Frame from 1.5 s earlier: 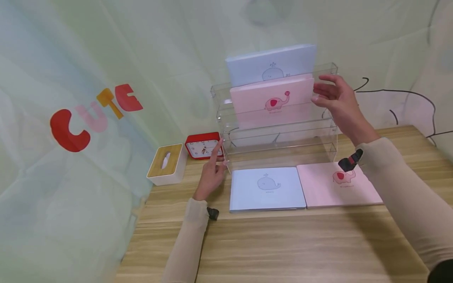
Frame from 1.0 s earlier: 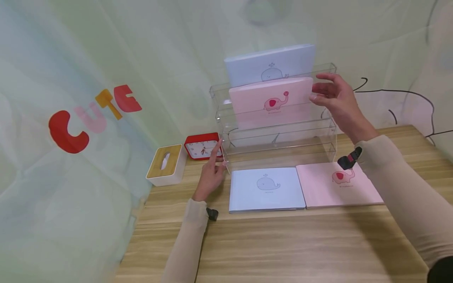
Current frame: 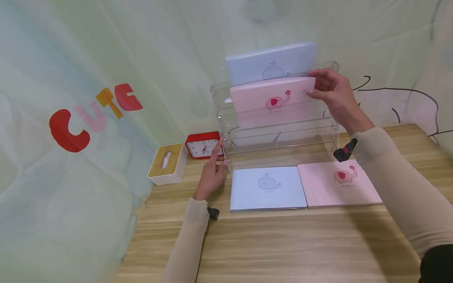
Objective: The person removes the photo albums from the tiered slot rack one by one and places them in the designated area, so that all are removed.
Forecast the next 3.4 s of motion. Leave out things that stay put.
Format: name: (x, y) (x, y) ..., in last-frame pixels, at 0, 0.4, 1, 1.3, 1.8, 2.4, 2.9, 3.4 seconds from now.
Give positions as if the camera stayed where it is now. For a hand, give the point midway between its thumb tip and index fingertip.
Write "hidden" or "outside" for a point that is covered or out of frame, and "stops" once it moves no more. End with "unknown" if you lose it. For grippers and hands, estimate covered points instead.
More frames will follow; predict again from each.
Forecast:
right hand: (297, 83) (293, 81) (291, 80) (288, 84) (288, 84) (290, 82) (291, 74) unknown

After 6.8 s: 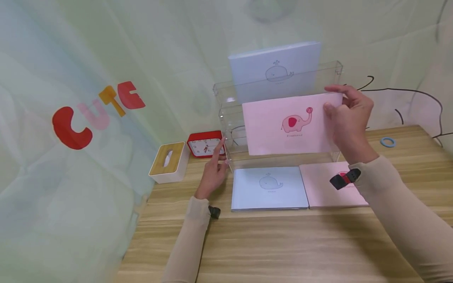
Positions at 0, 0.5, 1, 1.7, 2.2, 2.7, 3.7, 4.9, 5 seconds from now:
pink elephant photo album: (292, 124) (290, 129) (288, 140) (285, 160) (285, 170) (284, 183) (279, 210) (275, 231) (274, 231)
right hand: (317, 94) (317, 99) (317, 109) (311, 134) (310, 143) (307, 155) (297, 181) (292, 199) (291, 200)

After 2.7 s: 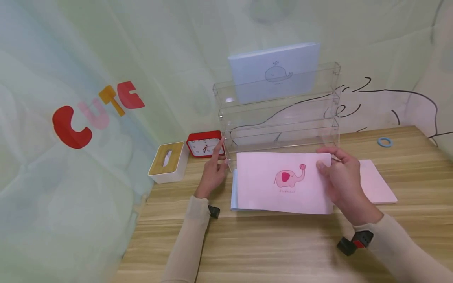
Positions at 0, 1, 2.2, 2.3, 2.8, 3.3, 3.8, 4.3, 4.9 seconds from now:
pink elephant photo album: (284, 182) (278, 209) (274, 229) (274, 230) (271, 232) stops
right hand: (306, 154) (296, 180) (291, 198) (290, 199) (287, 202) (285, 202) (287, 202) (292, 198) (297, 195)

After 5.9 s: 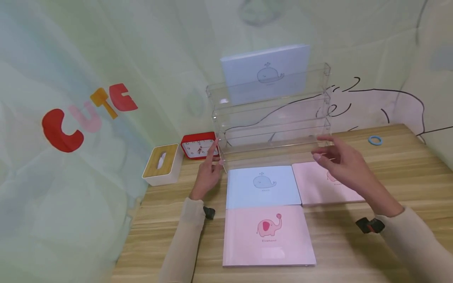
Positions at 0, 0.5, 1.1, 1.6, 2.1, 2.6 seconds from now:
right hand: (304, 148) (305, 119) (302, 95) (304, 75) (302, 67) unknown

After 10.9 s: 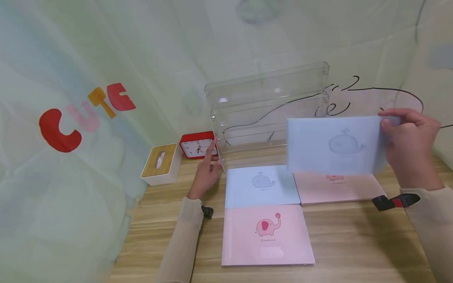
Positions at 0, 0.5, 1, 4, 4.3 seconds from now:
blue whale photo album: (340, 145) (345, 157) (351, 173) hidden (360, 230)
right hand: (368, 114) (372, 125) (376, 136) unknown

